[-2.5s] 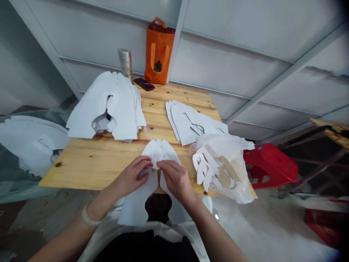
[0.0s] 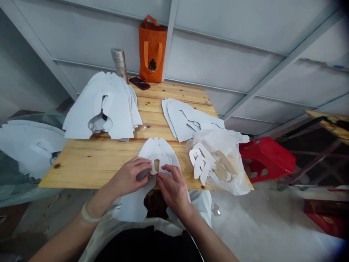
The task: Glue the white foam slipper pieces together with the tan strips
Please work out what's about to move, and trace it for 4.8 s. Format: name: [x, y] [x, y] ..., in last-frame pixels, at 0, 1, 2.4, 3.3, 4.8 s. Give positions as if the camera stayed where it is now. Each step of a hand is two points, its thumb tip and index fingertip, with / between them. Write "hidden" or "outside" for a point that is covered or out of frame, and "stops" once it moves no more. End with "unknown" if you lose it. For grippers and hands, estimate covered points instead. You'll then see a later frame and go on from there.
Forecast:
white U-shaped adhesive strip: [156, 163] [155, 159] [158, 163] [162, 168] [157, 168]
tan backing paper strip: hidden [159, 157] hidden [156, 193] [155, 200]
left hand: [148, 173]/[154, 169] [144, 173]/[150, 160] [146, 173]/[154, 170] [149, 183]/[158, 181] [150, 178]/[150, 167]
right hand: [161, 178]/[156, 175] [163, 160]/[163, 163] [157, 182]/[152, 183] [161, 200]/[156, 202] [160, 215]/[156, 220]

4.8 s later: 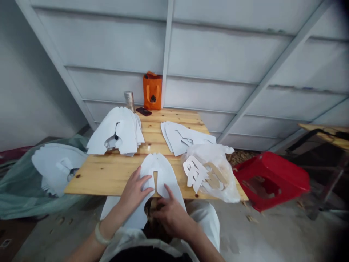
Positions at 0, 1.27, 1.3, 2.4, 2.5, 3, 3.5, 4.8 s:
white foam slipper upper: [155, 186] [118, 131] [117, 131] stops
white U-shaped adhesive strip: [155, 176] [120, 125] [119, 125] [118, 129] stops
white U-shaped adhesive strip: [195, 172] [195, 172] [195, 172] [206, 177] [208, 175] [171, 194] [170, 204] [168, 208]
left hand: [150, 187]/[150, 177] [109, 117]/[109, 115] [108, 118]/[107, 116] [172, 189]/[177, 189] [174, 187]/[179, 185] [172, 205]/[174, 192] [165, 201]/[171, 196] [165, 204]/[166, 205]
right hand: [157, 220]/[154, 224] [180, 197]/[176, 192] [180, 198]/[176, 193] [209, 171]/[210, 172] [211, 170]/[212, 173] [178, 192]/[177, 201] [169, 198]/[167, 205] [170, 208]/[169, 218]

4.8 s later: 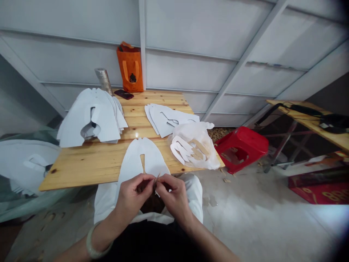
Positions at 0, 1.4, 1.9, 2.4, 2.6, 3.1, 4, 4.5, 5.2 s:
white U-shaped adhesive strip: [156, 183] [154, 177] [146, 171] [147, 178] [157, 177] [150, 172] [142, 159] [142, 155] [142, 155]
tan backing paper strip: hidden [162, 177] [155, 167] [156, 183] hidden hidden hidden hidden hidden
left hand: [153, 181]/[155, 181] [149, 178]/[145, 182] [139, 169]/[137, 175] [136, 177]/[134, 169] [145, 183]/[143, 169] [146, 170]/[142, 171] [140, 161]/[133, 162] [139, 157]/[139, 151] [139, 157]/[142, 152]
right hand: [158, 183]/[158, 192] [166, 172]/[168, 177] [164, 180]/[170, 172] [159, 176]/[164, 181] [157, 174]/[165, 174] [157, 170]/[162, 170] [151, 162]/[153, 155] [150, 156]/[148, 153] [149, 156]/[147, 153]

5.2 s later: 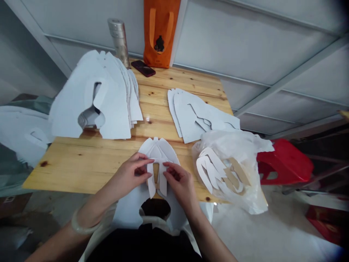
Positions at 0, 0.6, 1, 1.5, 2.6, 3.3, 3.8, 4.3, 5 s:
left hand: [151, 172]/[156, 163] [152, 173]/[157, 164] [152, 172]/[156, 164] [161, 161]/[162, 165] [159, 162]/[160, 165] [163, 168]/[162, 164] stops
right hand: [165, 172]/[162, 165] [165, 172]/[160, 165] [165, 172]/[160, 165] [168, 169]/[162, 165] [167, 179]/[157, 175] [168, 191]/[164, 186] [165, 182]/[160, 180] [165, 184]/[159, 187] [160, 204]/[151, 200]

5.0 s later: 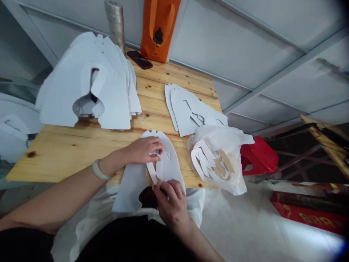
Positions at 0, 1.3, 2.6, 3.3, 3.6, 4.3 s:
tan backing paper strip: [156, 186] [158, 186] [159, 187] [149, 208] hidden hidden
left hand: [160, 159]/[159, 155] [162, 171]/[161, 170] [158, 170]/[159, 180] [157, 159]/[164, 165] [146, 165]/[153, 163] [145, 169]/[152, 168]
right hand: [160, 190]/[152, 187] [160, 199]/[152, 192] [168, 193]/[159, 186] [154, 222]/[148, 220] [163, 193]/[158, 195] [154, 187]/[145, 185]

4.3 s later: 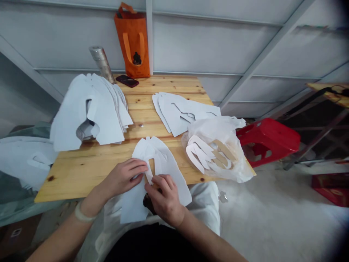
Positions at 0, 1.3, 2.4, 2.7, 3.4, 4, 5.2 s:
left hand: [143, 173]/[149, 171] [140, 176]/[149, 176] [138, 183]/[150, 184] [139, 183]/[147, 185] [142, 185]/[146, 188] [151, 181]/[152, 179] [144, 157]/[141, 142]
right hand: [153, 188]/[144, 187] [159, 229]/[164, 228] [156, 226]/[158, 223] [156, 223]/[157, 221] [155, 220]/[159, 221] [155, 217]/[157, 220] [161, 225]/[165, 227]

